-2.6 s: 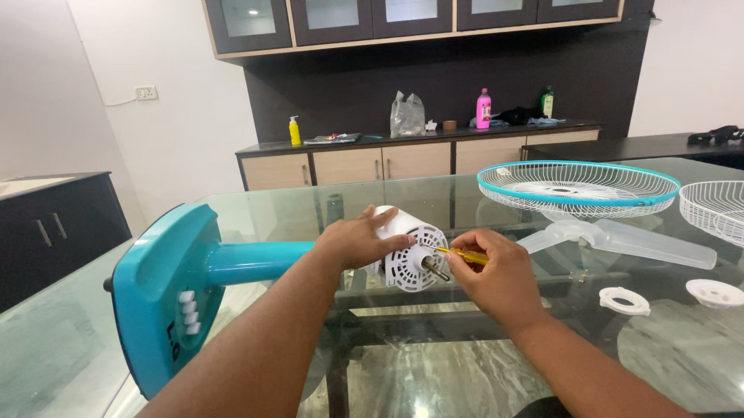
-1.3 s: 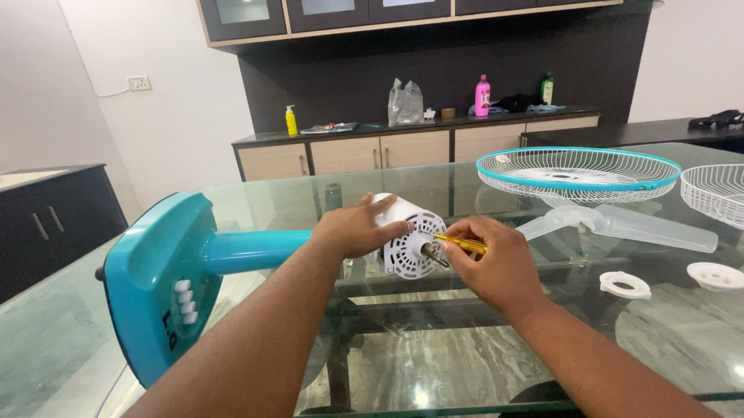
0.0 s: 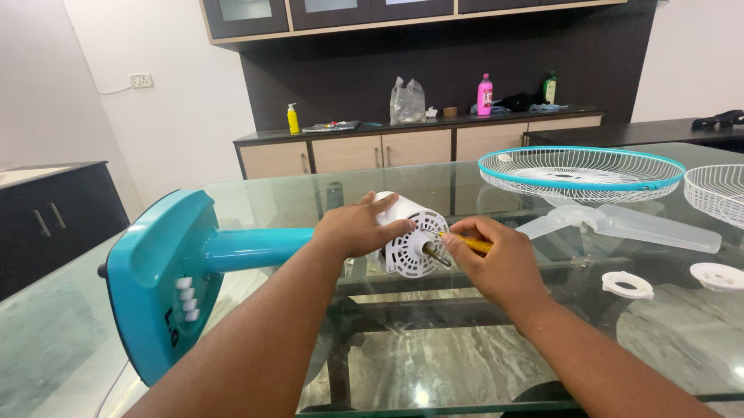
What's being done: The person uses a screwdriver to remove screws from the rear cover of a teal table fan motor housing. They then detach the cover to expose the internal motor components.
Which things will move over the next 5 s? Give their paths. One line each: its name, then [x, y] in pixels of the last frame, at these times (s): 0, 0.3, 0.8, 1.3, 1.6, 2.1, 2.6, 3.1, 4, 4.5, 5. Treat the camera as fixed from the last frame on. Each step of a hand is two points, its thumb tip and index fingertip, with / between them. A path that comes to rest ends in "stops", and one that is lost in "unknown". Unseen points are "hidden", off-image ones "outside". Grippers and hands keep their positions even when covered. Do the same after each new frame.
yellow-handled screwdriver: [466, 242] [464, 242] [467, 242] [463, 242] [461, 243] [457, 225] [431, 217] [434, 216] [436, 216] [438, 216] [443, 212]
left hand: [413, 228]/[393, 194] [412, 228]/[392, 196] [413, 227]/[393, 196] [415, 230]/[392, 195] [413, 238]/[391, 195] [412, 234]/[391, 194] [412, 253]/[389, 194] [366, 271]/[397, 195] [376, 273]/[398, 195] stops
right hand: [448, 239]/[455, 231] [449, 240]/[451, 234] [452, 235]/[453, 243] [448, 240]/[453, 229] [449, 244]/[454, 233] [448, 233]/[462, 233] [424, 230]/[433, 228] [426, 231]/[436, 230] [430, 230]/[441, 224] stops

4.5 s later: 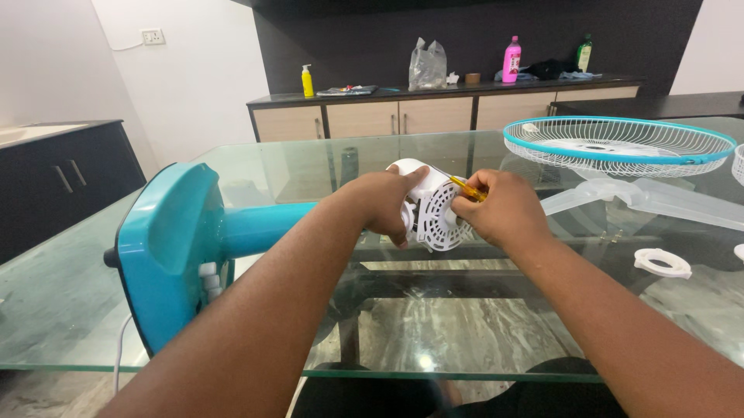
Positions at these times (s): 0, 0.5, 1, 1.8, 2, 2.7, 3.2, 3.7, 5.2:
yellow-handled screwdriver: [465, 188] [472, 184] [548, 177] [653, 220] [651, 223] [609, 144] [478, 191] [482, 193] [501, 192]
teal table fan body with white motor housing: [259, 228] [257, 228] [260, 218] [260, 206] [260, 203] [256, 202] [262, 203] [263, 205] [272, 201]
left hand: [396, 247]/[424, 162] [396, 248]/[423, 163] [386, 244]/[417, 163] [377, 239]/[411, 165] [379, 233]/[400, 164] [391, 198]/[387, 204] [409, 220]/[403, 218] [405, 224]/[401, 223] [411, 220]/[415, 208]
right hand: [455, 204]/[467, 198] [454, 199]/[470, 199] [532, 189]/[540, 187] [641, 242]/[655, 236] [639, 247]/[652, 240] [593, 158]/[584, 158] [465, 197]/[452, 185] [463, 200]/[462, 196] [481, 198]/[473, 195]

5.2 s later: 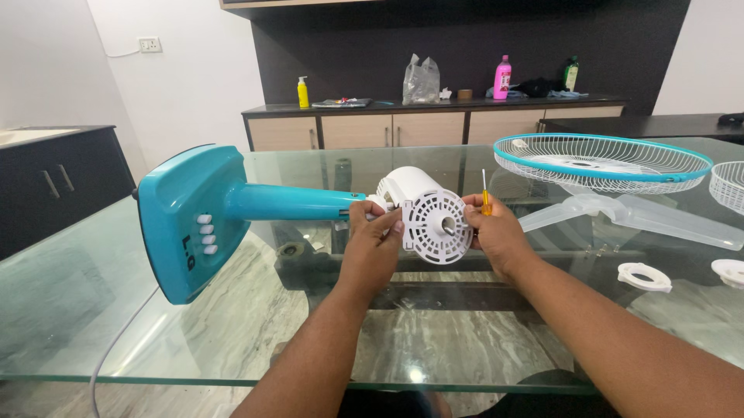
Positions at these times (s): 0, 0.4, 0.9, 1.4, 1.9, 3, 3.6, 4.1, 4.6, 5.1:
yellow-handled screwdriver: [486, 201] [487, 201] [497, 193] [494, 194] [513, 196] [518, 194] [488, 195] hidden hidden hidden
round white perforated motor cover: [439, 226] [439, 227] [444, 227] [445, 234] [461, 211] [450, 194] [443, 201] [506, 187] [511, 196] [510, 192]
left hand: [400, 225]/[404, 213] [399, 225]/[399, 210] [395, 229]/[399, 215] [395, 236]/[403, 217] [404, 239]/[404, 215] [407, 205]/[405, 198] [412, 204]/[412, 183] [412, 212]/[399, 177] [417, 222]/[399, 186] [415, 220]/[400, 189]
right hand: [467, 206]/[460, 203] [465, 209]/[461, 206] [473, 200]/[463, 197] [474, 203]/[461, 202] [487, 194]/[474, 187] [490, 196]/[486, 188] [470, 204]/[467, 218] [532, 194]/[535, 201] [530, 200]/[537, 204] [535, 190]/[535, 191]

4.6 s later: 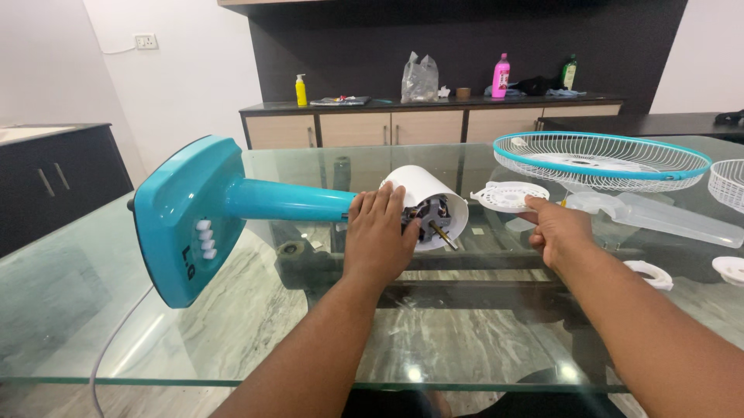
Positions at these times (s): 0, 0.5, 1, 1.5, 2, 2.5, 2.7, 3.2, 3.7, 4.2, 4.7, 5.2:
yellow-handled screwdriver: hidden hidden [538, 203] [527, 202] [512, 216] [459, 230] [446, 232] [457, 215] [470, 205] [490, 201] [466, 215] [467, 224]
left hand: [417, 223]/[399, 187] [415, 221]/[400, 189] [416, 223]/[400, 191] [414, 221]/[400, 189] [412, 221]/[398, 189] [383, 217]/[381, 185] [369, 214]/[373, 213] [346, 230]/[343, 235] [354, 211]/[362, 207] [377, 212]/[372, 201] [377, 208]/[366, 201] [373, 206]/[371, 205]
right hand: [529, 200]/[537, 204] [535, 189]/[534, 191] [539, 174]/[546, 170] [509, 188]/[509, 191] [490, 196]/[483, 202] [435, 252]/[451, 237] [441, 248]/[447, 232] [444, 219]/[445, 216] [450, 208]/[456, 196] [464, 210]/[472, 206] [457, 217]/[456, 216] [451, 237]/[455, 220]

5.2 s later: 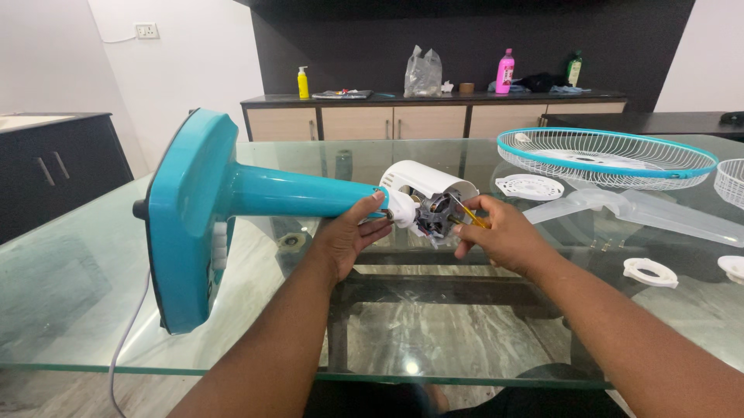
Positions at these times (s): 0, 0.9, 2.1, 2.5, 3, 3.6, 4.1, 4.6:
yellow-handled screwdriver: [473, 217] [488, 206] [489, 215] [480, 227] [501, 204] [490, 216] stops
right hand: [457, 230]/[461, 213] [466, 220]/[477, 228] [481, 230]/[495, 247] [476, 241]/[485, 229] [490, 215]/[490, 231] [483, 225]/[495, 197] [476, 235]/[498, 205] [473, 241]/[485, 235]

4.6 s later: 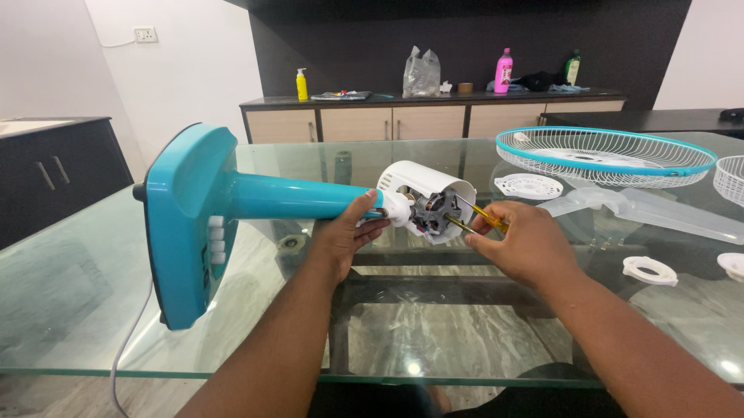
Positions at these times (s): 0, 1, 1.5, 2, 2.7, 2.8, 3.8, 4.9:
right hand: [470, 241]/[482, 234] [476, 230]/[494, 208] [473, 230]/[487, 210] [473, 226]/[487, 204] [467, 227]/[479, 224] [469, 242]/[486, 231] [480, 232]/[503, 204] [463, 246]/[484, 203]

